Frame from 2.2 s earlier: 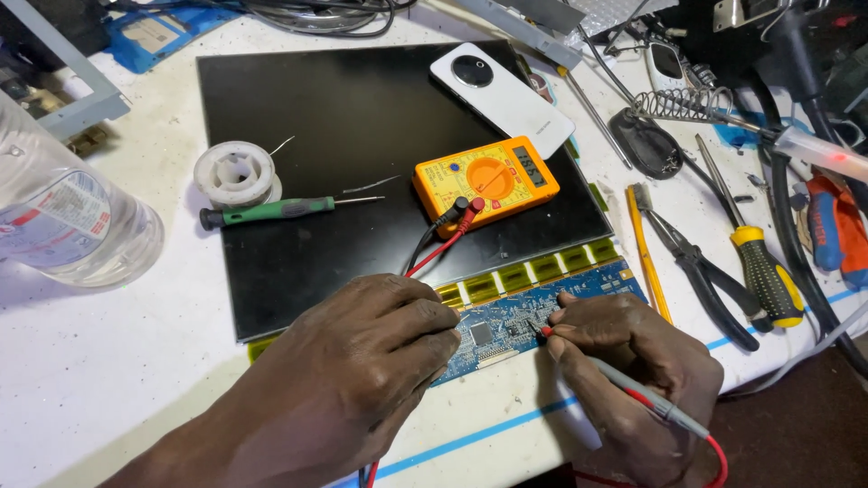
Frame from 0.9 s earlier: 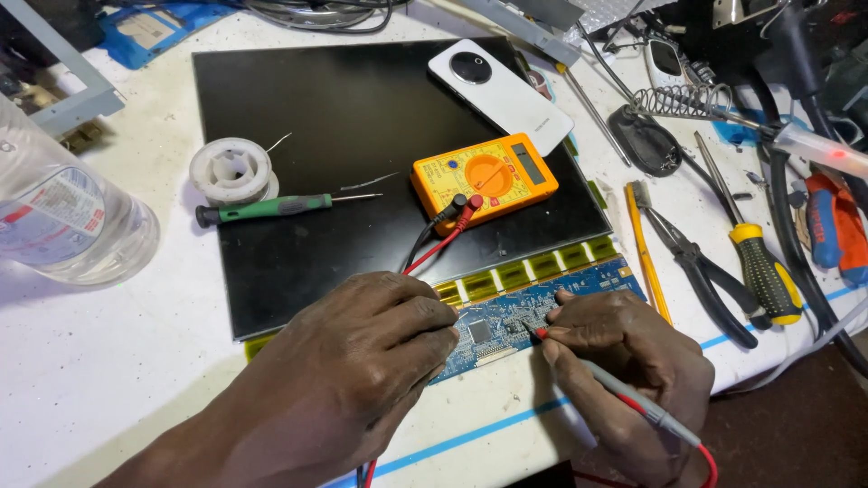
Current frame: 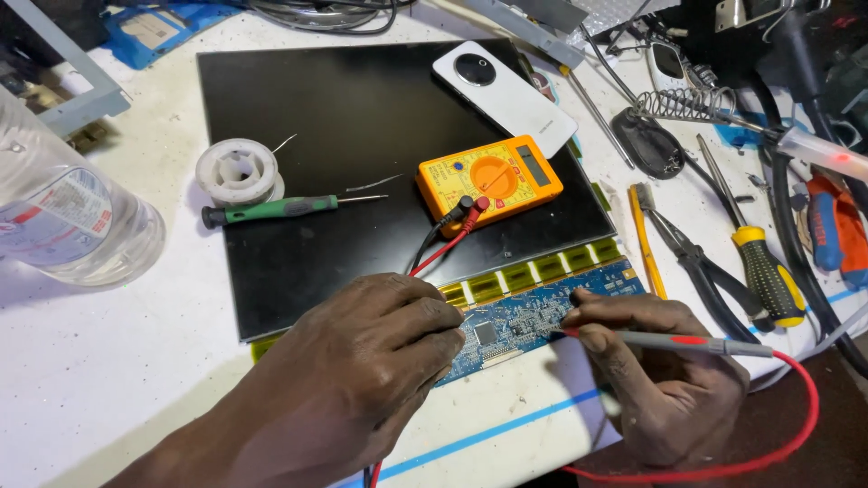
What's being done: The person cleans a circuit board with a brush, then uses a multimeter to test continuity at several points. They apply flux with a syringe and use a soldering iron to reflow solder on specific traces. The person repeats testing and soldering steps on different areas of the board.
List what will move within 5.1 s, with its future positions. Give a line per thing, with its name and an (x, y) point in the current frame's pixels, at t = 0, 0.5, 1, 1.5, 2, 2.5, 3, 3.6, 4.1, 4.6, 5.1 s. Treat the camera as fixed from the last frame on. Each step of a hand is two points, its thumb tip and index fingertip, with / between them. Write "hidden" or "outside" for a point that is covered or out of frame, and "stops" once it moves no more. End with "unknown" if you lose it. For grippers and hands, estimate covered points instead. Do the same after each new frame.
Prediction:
orange digital multimeter: (490, 182) (490, 182) (490, 182) (490, 182) (490, 182) (490, 182) (490, 182) (490, 182) (492, 180) (427, 182) (430, 187)
red and grey multimeter probe: (671, 342) (651, 347) (649, 345) (646, 346) (641, 359) (641, 359) (642, 357) (643, 355) (644, 358) (641, 359) (659, 360)
green precision screwdriver: (281, 207) (281, 207) (281, 207) (281, 207) (281, 207) (281, 207) (281, 207) (281, 207) (281, 207) (207, 246) (238, 262)
left hand: (448, 360)/(464, 349) (449, 360)/(465, 350) (448, 360)/(466, 349) (446, 365)/(466, 349) (448, 364)/(462, 351) (447, 365)/(463, 351) (447, 365)/(464, 351) (455, 250)/(464, 204) (471, 232)/(465, 171) (470, 245)/(391, 191) (406, 251)/(403, 210)
right hand: (594, 332)/(588, 307) (572, 335)/(578, 321) (567, 328)/(569, 323) (560, 318)/(563, 321) (561, 334)/(570, 323) (560, 330)/(565, 325) (560, 327)/(565, 332) (561, 329)/(563, 332) (561, 330)/(568, 330) (567, 338)/(565, 331) (591, 335)/(582, 324)

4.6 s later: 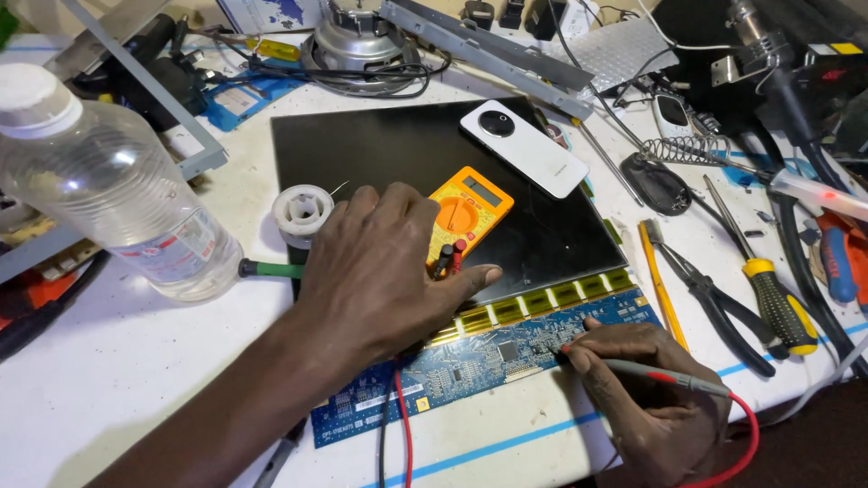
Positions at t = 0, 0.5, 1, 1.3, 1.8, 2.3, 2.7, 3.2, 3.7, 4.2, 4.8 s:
green precision screwdriver: (285, 270) (307, 284) stops
left hand: (496, 272)/(428, 228) (441, 277)/(438, 243) (430, 271)/(441, 224) (501, 363)/(519, 336) (508, 359)/(491, 369) (518, 385)/(487, 384) (515, 377)/(486, 383) (516, 368)/(487, 381) (518, 352)/(486, 378) (517, 352)/(488, 376) (514, 345)/(485, 377)
right hand: (582, 353)/(581, 347) (604, 351)/(596, 341) (594, 357)/(594, 340) (592, 353)/(591, 340) (585, 349)/(587, 341) (589, 349)/(593, 337) (586, 348)/(586, 335) (590, 348)/(590, 337) (593, 346)/(591, 337) (589, 346)/(598, 341) (590, 347)/(598, 340)

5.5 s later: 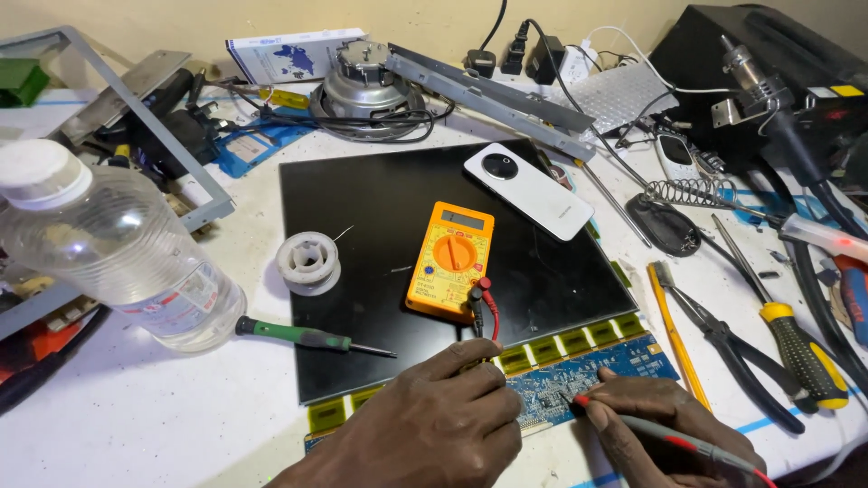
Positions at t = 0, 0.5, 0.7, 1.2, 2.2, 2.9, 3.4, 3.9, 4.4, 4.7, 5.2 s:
red and grey multimeter probe: (666, 434) (664, 443) (663, 452) (659, 450) (661, 455) (660, 454) (666, 455) (673, 453) stops
left hand: (522, 407)/(483, 438) (516, 426)/(493, 439) (509, 432)/(488, 441) (513, 436)/(493, 440) (527, 425)/(498, 438) (511, 433)/(492, 444) (525, 455)/(532, 362) (517, 455)/(526, 399) stops
right hand: (588, 398)/(591, 396) (591, 406)/(595, 404) (587, 412)/(594, 404) (584, 411)/(592, 395) (585, 417)/(591, 406) (581, 421)/(590, 407) (595, 429)/(599, 405) (597, 413)/(606, 400) (590, 412)/(599, 403) (592, 414)/(599, 402) (601, 418)/(606, 404)

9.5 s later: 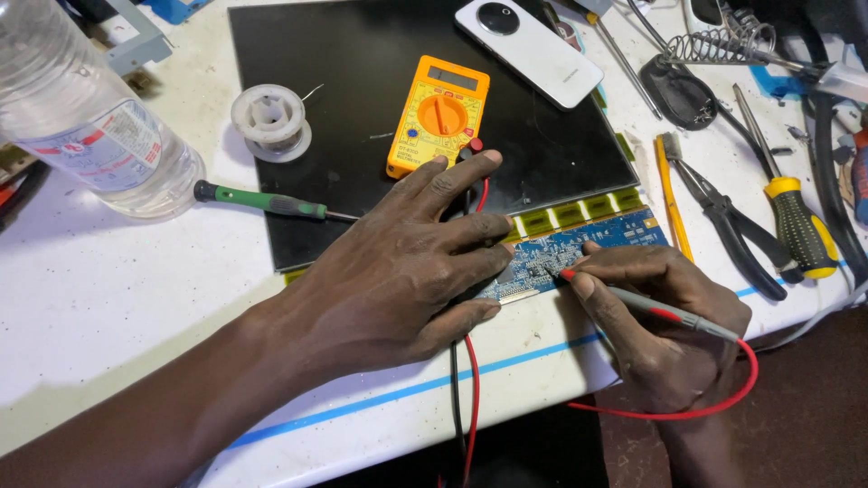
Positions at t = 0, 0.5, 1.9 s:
red and grey multimeter probe: (654, 306) (652, 308) (686, 300)
right hand: (582, 276)/(591, 268) (580, 274)/(588, 266) (615, 266)/(638, 256)

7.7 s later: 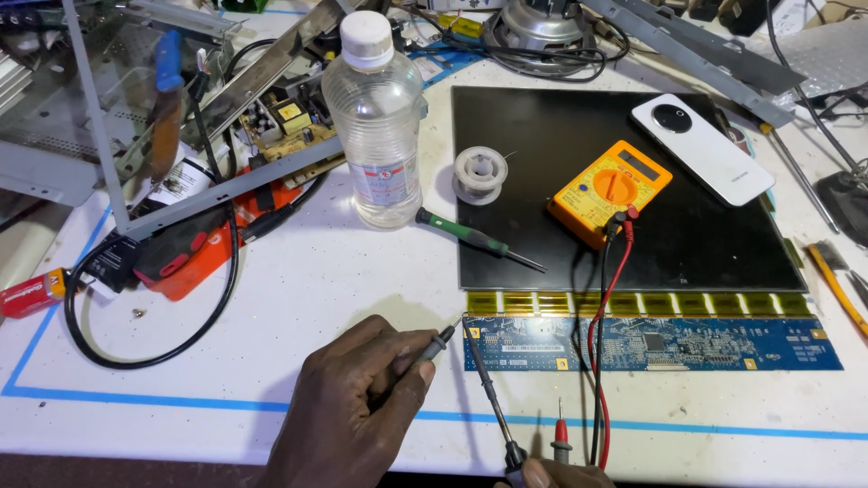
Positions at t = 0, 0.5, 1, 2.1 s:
red and grey multimeter probe: hidden (739, 416) outside outside
black and grey multimeter probe: (422, 358) (425, 353) (449, 311) (627, 206)
soldering iron with translucent handle: hidden (722, 467) outside outside
left hand: (426, 364)/(447, 339) (430, 364)/(438, 326) (445, 343)/(452, 298) (632, 205)/(666, 221)

